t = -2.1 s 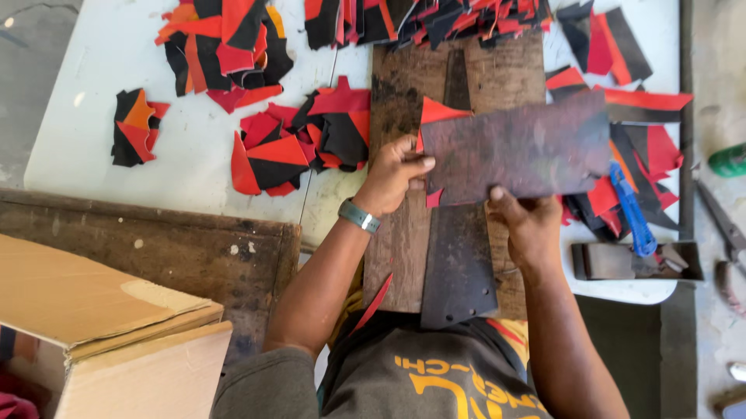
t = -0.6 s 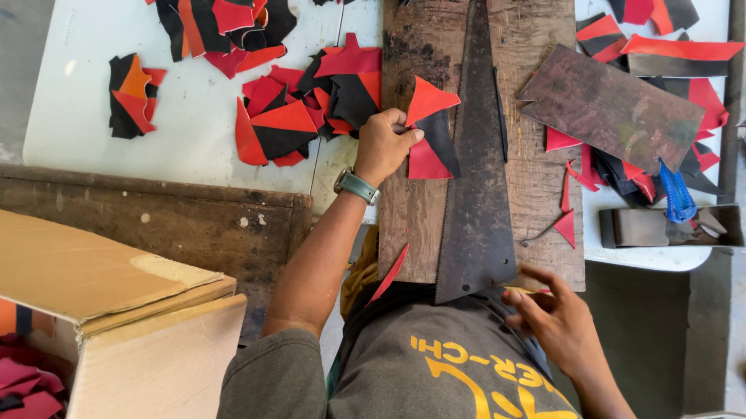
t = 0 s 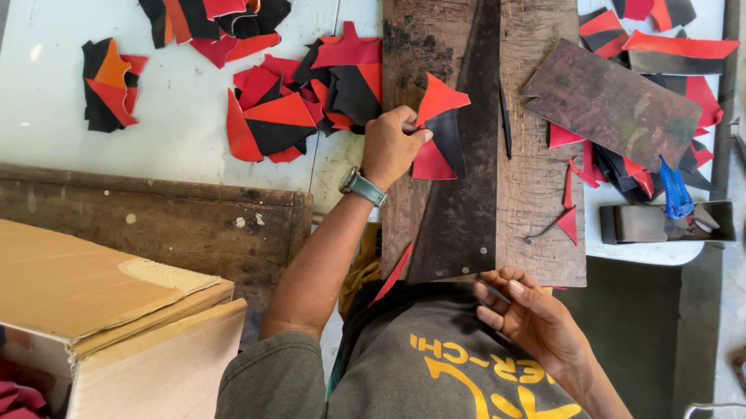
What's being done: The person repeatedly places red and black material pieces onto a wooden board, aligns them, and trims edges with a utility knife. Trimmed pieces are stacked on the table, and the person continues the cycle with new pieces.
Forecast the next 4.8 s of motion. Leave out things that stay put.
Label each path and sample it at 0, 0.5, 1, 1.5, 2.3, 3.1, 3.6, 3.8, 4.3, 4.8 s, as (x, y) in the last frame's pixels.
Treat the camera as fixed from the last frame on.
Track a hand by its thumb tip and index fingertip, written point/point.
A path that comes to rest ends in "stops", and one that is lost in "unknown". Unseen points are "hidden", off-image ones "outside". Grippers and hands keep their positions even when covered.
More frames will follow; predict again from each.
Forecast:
red, black and crimson patchwork piece: (439, 129) (438, 122) (458, 90) (461, 95) (463, 95) (469, 95) (474, 95) (472, 93) (467, 92) (470, 98)
dark saw blade: (469, 169) (516, 161) (434, 174) (440, 168) (442, 173) (450, 174) (456, 173) (451, 176) (446, 175) (454, 179)
blue utility knife: (674, 190) (674, 190) (674, 190) (662, 167) (672, 215) (527, 131) (512, 111) (527, 111) (528, 134) (499, 127)
left hand: (429, 131)/(417, 124) (427, 124)/(415, 118) (441, 152)/(437, 91) (441, 152)/(439, 93) (449, 150)/(444, 96) (456, 154)/(450, 97) (463, 156)/(456, 85) (463, 154)/(456, 85) (455, 152)/(447, 84) (461, 159)/(453, 85)
right hand: (513, 283)/(501, 274) (566, 248)/(556, 232) (470, 272)/(462, 252) (626, 186)/(659, 158) (660, 242)/(664, 214) (519, 140)/(523, 109) (526, 116)/(504, 106) (514, 122)/(515, 118) (521, 116)/(504, 132) (484, 99)/(500, 102)

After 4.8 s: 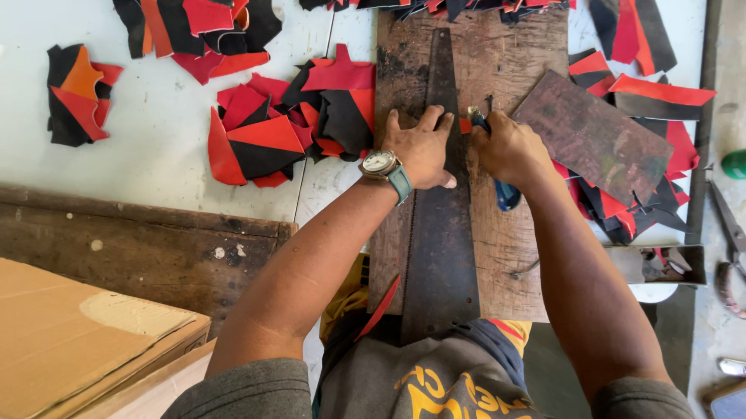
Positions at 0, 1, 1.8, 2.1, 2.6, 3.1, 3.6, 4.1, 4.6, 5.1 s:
red, black and crimson patchwork piece: (463, 126) (467, 132) (466, 129) (466, 129) (467, 131) (465, 126) (466, 132) (466, 127) (460, 136) (453, 146)
blue utility knife: (495, 169) (496, 209) (505, 188) (500, 179) (508, 273) (503, 169) (498, 206) (517, 209) (492, 175) (530, 268)
left hand: (451, 186)/(446, 112) (456, 191)/(449, 115) (453, 191)/(449, 114) (454, 194)/(448, 117) (455, 193)/(448, 114) (452, 188)/(447, 113) (453, 191)/(448, 115) (452, 187)/(449, 110) (455, 192)/(450, 118) (434, 191)/(444, 139)
right hand: (476, 128)/(491, 131) (469, 172)/(488, 171) (481, 141)/(499, 148) (469, 134)/(488, 136) (475, 228)/(493, 229) (475, 120)/(491, 123) (467, 164)/(478, 165) (489, 157)/(509, 161) (467, 136)/(483, 144) (505, 230)/(518, 229)

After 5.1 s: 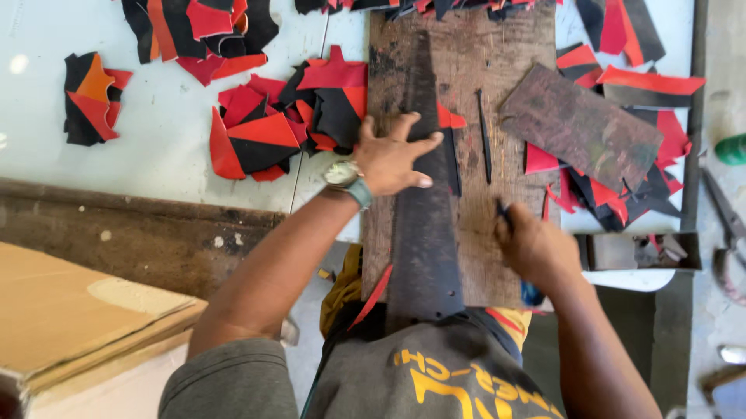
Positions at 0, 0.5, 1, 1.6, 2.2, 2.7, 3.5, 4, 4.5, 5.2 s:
brown rectangular template plate: (582, 127) (582, 127) (563, 127) (557, 145) (585, 206) (580, 297) (463, 167) stops
red, black and crimson patchwork piece: (448, 142) (428, 145) (416, 121) (490, 65) (424, 120) (412, 135) (366, 137) (364, 142) stops
dark saw blade: (424, 198) (381, 227) (388, 219) stops
blue utility knife: (519, 256) (541, 241) stops
long red and black leather strip: (650, 87) (650, 87) (650, 87) (650, 87) (650, 87) (650, 87) (650, 87) (650, 87) (650, 87) (692, 29)
red and black leather piece: hidden hidden hidden hidden hidden hidden hidden (562, 196) (567, 142) (666, 46)
red and black leather strip: hidden hidden hidden hidden (553, 129) (553, 129) (562, 125) (556, 138) (624, 155) (624, 155)
left hand: (430, 187)/(438, 136) (433, 151)/(409, 116) (406, 82)/(413, 86) (463, 82)/(478, 78) (403, 89)/(412, 88) (394, 110)/(403, 104) (348, 113)/(355, 109) (341, 121)/(351, 116) (342, 121)/(352, 114) (340, 127)/(348, 119)
right hand: (500, 224)/(514, 223) (504, 184)/(531, 168) (568, 115)/(585, 103) (555, 119)/(559, 101) (575, 170)/(576, 155) (596, 271)/(582, 258) (557, 161)/(585, 136) (528, 173)/(562, 149) (578, 154)/(583, 131) (686, 60)/(706, 50)

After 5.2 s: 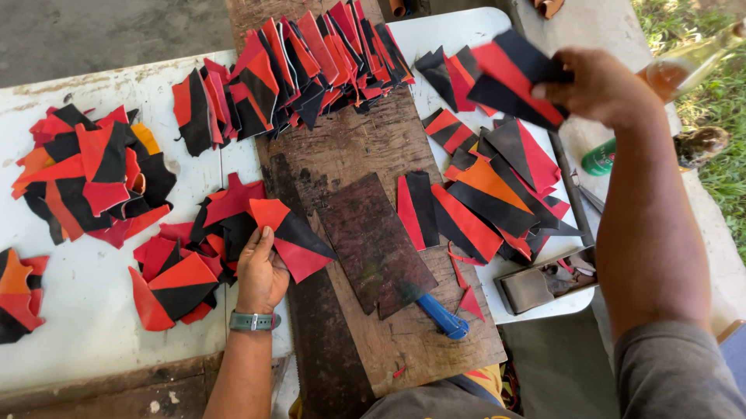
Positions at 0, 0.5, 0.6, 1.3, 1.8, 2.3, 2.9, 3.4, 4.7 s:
red, black and crimson patchwork piece: (291, 240) (293, 231) (293, 224) (369, 214) (348, 221) (364, 224) (346, 223) stops
long red and black leather strip: (525, 72) (487, 67) stops
red and black leather piece: (513, 87) (458, 63) stops
orange and black leather piece: (492, 194) (478, 199) (467, 200) (384, 264) (404, 277) (435, 291) (440, 261) (442, 269) (442, 269)
narrow crimson and black leather piece: hidden hidden hidden (498, 186) (498, 186) (498, 186) (498, 186) (516, 179) (430, 289)
left hand: (265, 231)/(271, 220) (272, 221)/(276, 215) (270, 211)/(271, 211) (341, 202)/(348, 194) (319, 208)/(330, 202) (335, 210)/(346, 206) (318, 210)/(327, 206) (317, 216)/(326, 212) (317, 216)/(325, 214)
right hand: (535, 93)/(549, 78) (493, 209)/(509, 177) (498, 194)/(516, 175) (434, 216)/(428, 193) (433, 246)/(430, 213) (472, 216)/(469, 191) (456, 240)/(467, 223) (533, 182)/(556, 166) (483, 245)/(501, 222)

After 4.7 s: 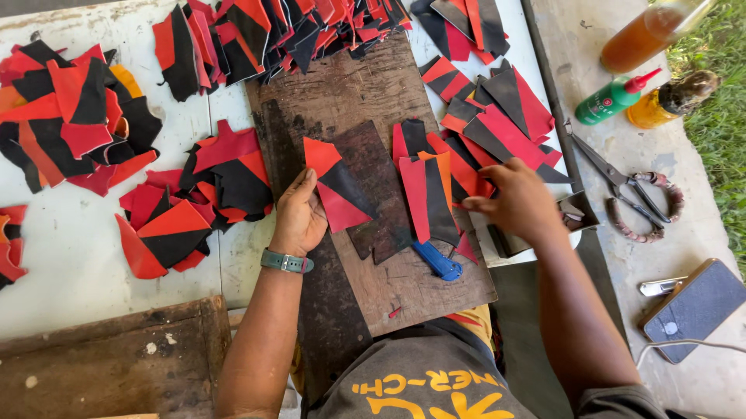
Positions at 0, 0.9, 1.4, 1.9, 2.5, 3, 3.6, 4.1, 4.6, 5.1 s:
red and black leather strip: (464, 172) (540, 141) (437, 192) (437, 192) (437, 192) (437, 192) (437, 192) (437, 192) (430, 188) (468, 181)
wide crimson and black leather piece: (507, 137) (507, 137) (514, 127) (533, 98) (524, 125) (616, 20) (607, 39) (580, 80) (530, 120) (530, 120)
right hand: (473, 201)/(491, 179) (584, 132)/(586, 105) (520, 154)/(545, 122) (548, 117)/(555, 109) (562, 106)/(563, 91) (638, 63)/(650, 34) (624, 82)/(632, 70) (607, 115)/(615, 100) (445, 210)/(467, 186) (472, 194)/(491, 161)

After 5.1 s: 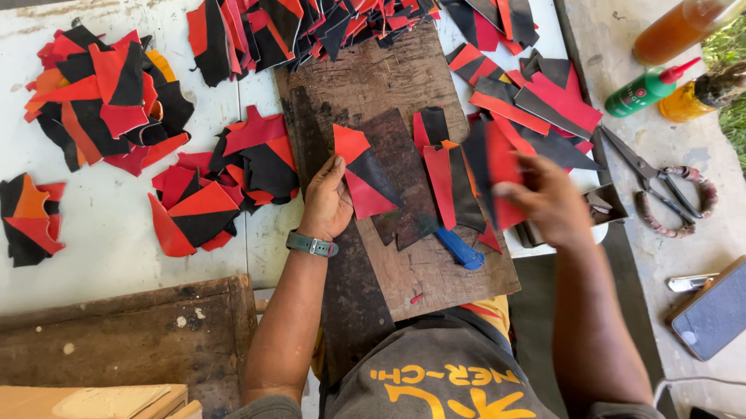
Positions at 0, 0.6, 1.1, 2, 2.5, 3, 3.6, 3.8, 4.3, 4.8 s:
red, black and crimson patchwork piece: (364, 173) (368, 172) (361, 176) (353, 181) (356, 180) (358, 176) (369, 164) (374, 160) (380, 160) (382, 164)
orange and black leather piece: (464, 186) (557, 117) (435, 113) (436, 97) stops
narrow crimson and black leather piece: (444, 186) (509, 154) (422, 139) hidden hidden hidden hidden hidden hidden hidden
red and black leather strip: (494, 171) (532, 137) (425, 133) (416, 111) stops
wide crimson and black leather piece: (557, 106) (557, 106) (557, 106) (559, 83) stops
orange and black textured leather strip: hidden hidden hidden (511, 147) (514, 149) (553, 114) (470, 153) (451, 157) (432, 168) (430, 164)
left hand: (335, 161)/(345, 155) (340, 159)/(350, 153) (334, 162)/(346, 157) (326, 164)/(335, 162) (330, 170)/(337, 170) (333, 163)/(343, 156) (348, 155)/(350, 146) (348, 150)/(351, 142) (357, 146)/(361, 142) (358, 152)/(366, 143)
right hand: (496, 187)/(515, 154) (541, 153)/(540, 133) (423, 162)/(445, 134) (583, 100)/(574, 82) (530, 138)/(549, 116) (576, 122)/(580, 103) (477, 134)/(476, 109) (453, 138)/(447, 120) (451, 141)/(427, 121) (452, 135)/(430, 118)

